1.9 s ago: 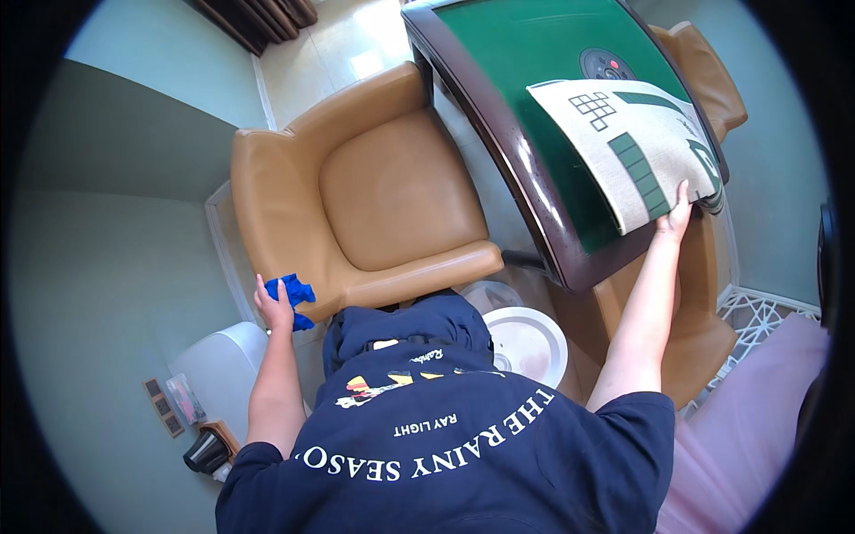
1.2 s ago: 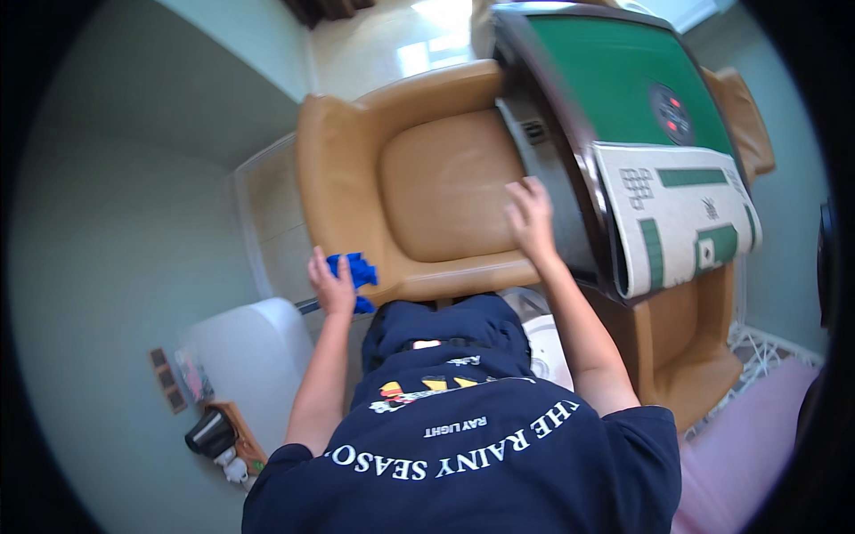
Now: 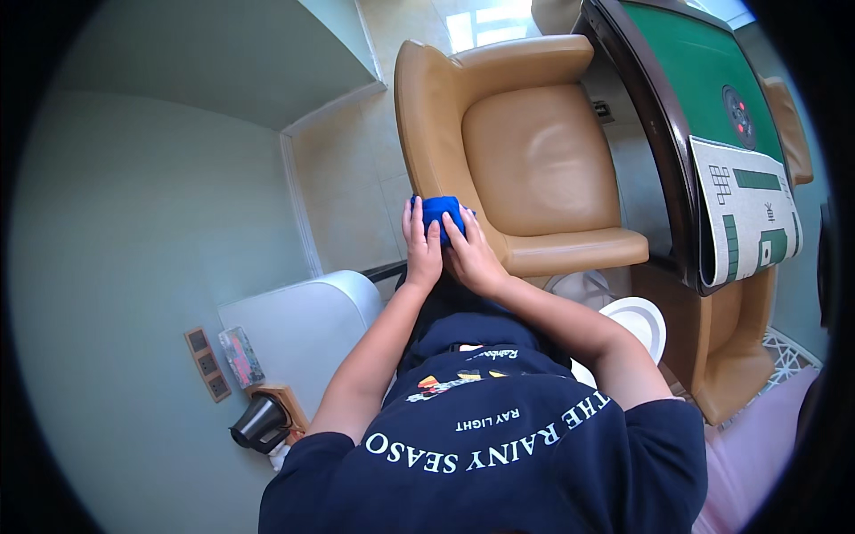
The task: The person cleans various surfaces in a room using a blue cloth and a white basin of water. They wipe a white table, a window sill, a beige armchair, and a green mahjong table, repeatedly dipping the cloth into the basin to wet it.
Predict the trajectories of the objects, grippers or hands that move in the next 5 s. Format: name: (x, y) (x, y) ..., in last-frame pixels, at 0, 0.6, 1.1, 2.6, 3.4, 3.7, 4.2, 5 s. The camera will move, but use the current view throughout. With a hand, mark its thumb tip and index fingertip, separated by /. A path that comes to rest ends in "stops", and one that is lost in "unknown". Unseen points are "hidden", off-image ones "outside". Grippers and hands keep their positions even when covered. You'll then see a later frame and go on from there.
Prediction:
blue cloth: (441, 216) (427, 61) (423, 130) (464, 71) (485, 76) (444, 85) (602, 21) (651, 27)
left hand: (433, 219)/(416, 196) (418, 61)/(412, 54) (416, 125)/(413, 106) (461, 68)/(465, 70) (466, 68)/(480, 66) (441, 68)/(451, 77) (577, 12)/(594, 14) (634, 17)/(643, 19)
right hand: (447, 244)/(444, 211) (427, 55)/(446, 66) (426, 159)/(426, 127) (474, 80)/(477, 74) (476, 88)/(488, 74) (437, 91)/(441, 91) (579, 17)/(600, 21) (636, 16)/(653, 21)

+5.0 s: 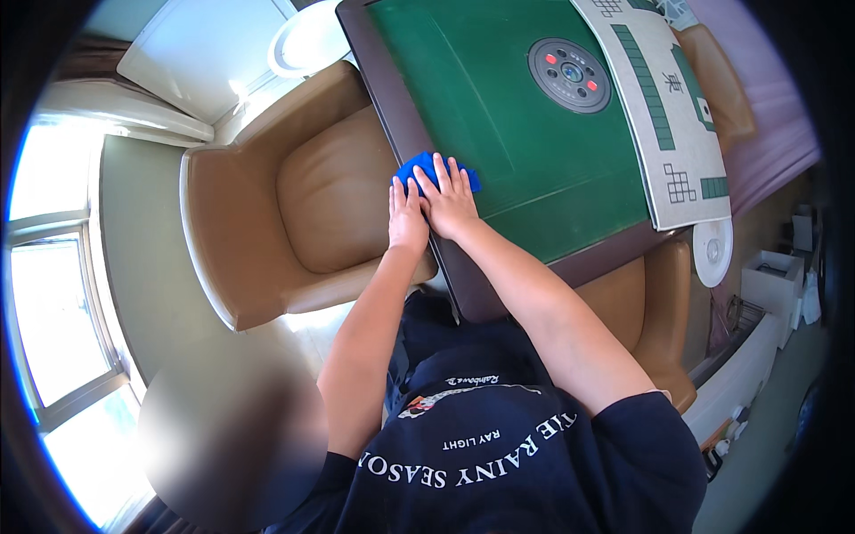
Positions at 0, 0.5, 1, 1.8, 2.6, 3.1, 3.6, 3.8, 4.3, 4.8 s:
blue cloth: (430, 174) (412, 111) (415, 122) (540, 263) (576, 225) (554, 171) (604, 107) (578, 83) (576, 64) (478, 73)
left hand: (420, 201)/(409, 179) (403, 134)/(395, 114) (406, 156)/(403, 133) (510, 248)/(529, 236) (428, 167)/(385, 160) (430, 170)/(392, 163) (431, 173)/(392, 162) stops
right hand: (420, 199)/(418, 168) (398, 131)/(402, 104) (407, 150)/(408, 123) (516, 260)/(557, 256) (553, 237)/(574, 211) (535, 182)/(552, 159) (604, 118)/(609, 105) (571, 81)/(569, 86) (576, 66)/(580, 78) (467, 82)/(463, 65)

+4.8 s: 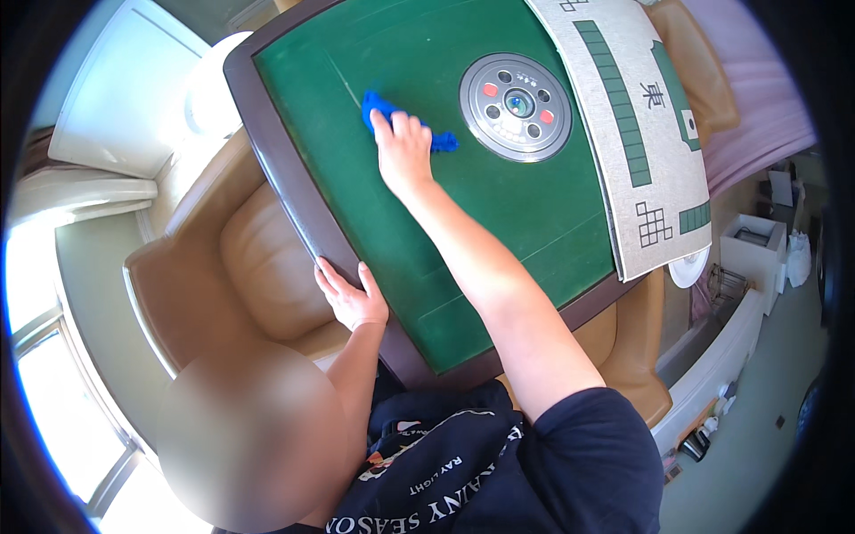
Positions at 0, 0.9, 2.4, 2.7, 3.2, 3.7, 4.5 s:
blue cloth: (398, 123) (291, 172) (332, 162) (439, 62) (462, 151) (518, 62) (409, 4)
left hand: (360, 266)/(317, 259) (345, 206)/(296, 221) (322, 205)/(294, 227) (323, 203)/(292, 224) (460, 194)/(471, 157) (464, 116)/(440, 79) (387, 90)/(347, 67)
right hand: (386, 137)/(378, 116) (291, 182)/(275, 179) (345, 175)/(329, 161) (436, 73)/(442, 68) (470, 179)/(469, 165) (506, 76)/(515, 58) (385, 0)/outside

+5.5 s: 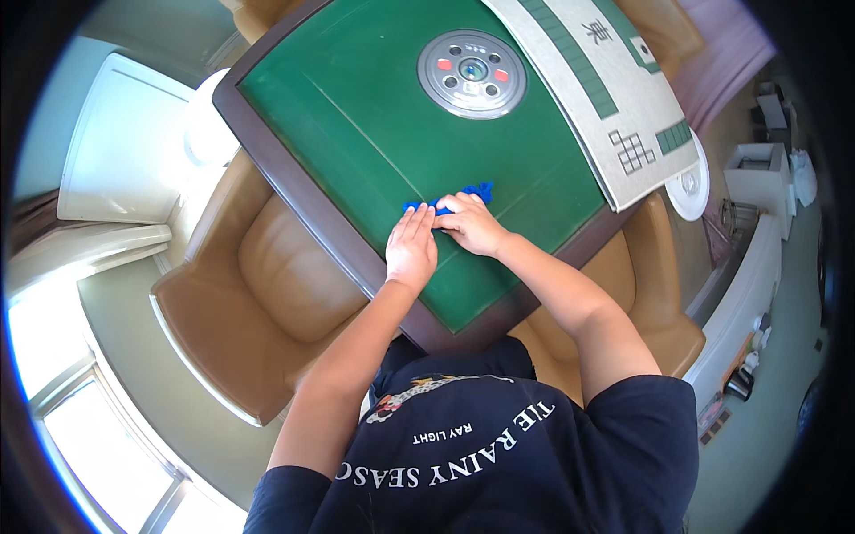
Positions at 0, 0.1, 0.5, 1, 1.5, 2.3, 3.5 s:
blue cloth: (449, 202) (458, 213) (474, 270) (538, 134) (404, 203) (399, 102) (270, 130)
left hand: (428, 234)/(430, 209) (434, 246)/(438, 222) (444, 281)/(443, 253) (392, 234)/(343, 224) (385, 240)/(341, 230) (396, 246)/(348, 235) (323, 167)/(283, 161)
right hand: (444, 232)/(431, 226) (451, 244)/(439, 238) (463, 285)/(453, 267) (524, 137)/(541, 119) (397, 215)/(392, 187) (391, 119)/(380, 98) (292, 135)/(274, 118)

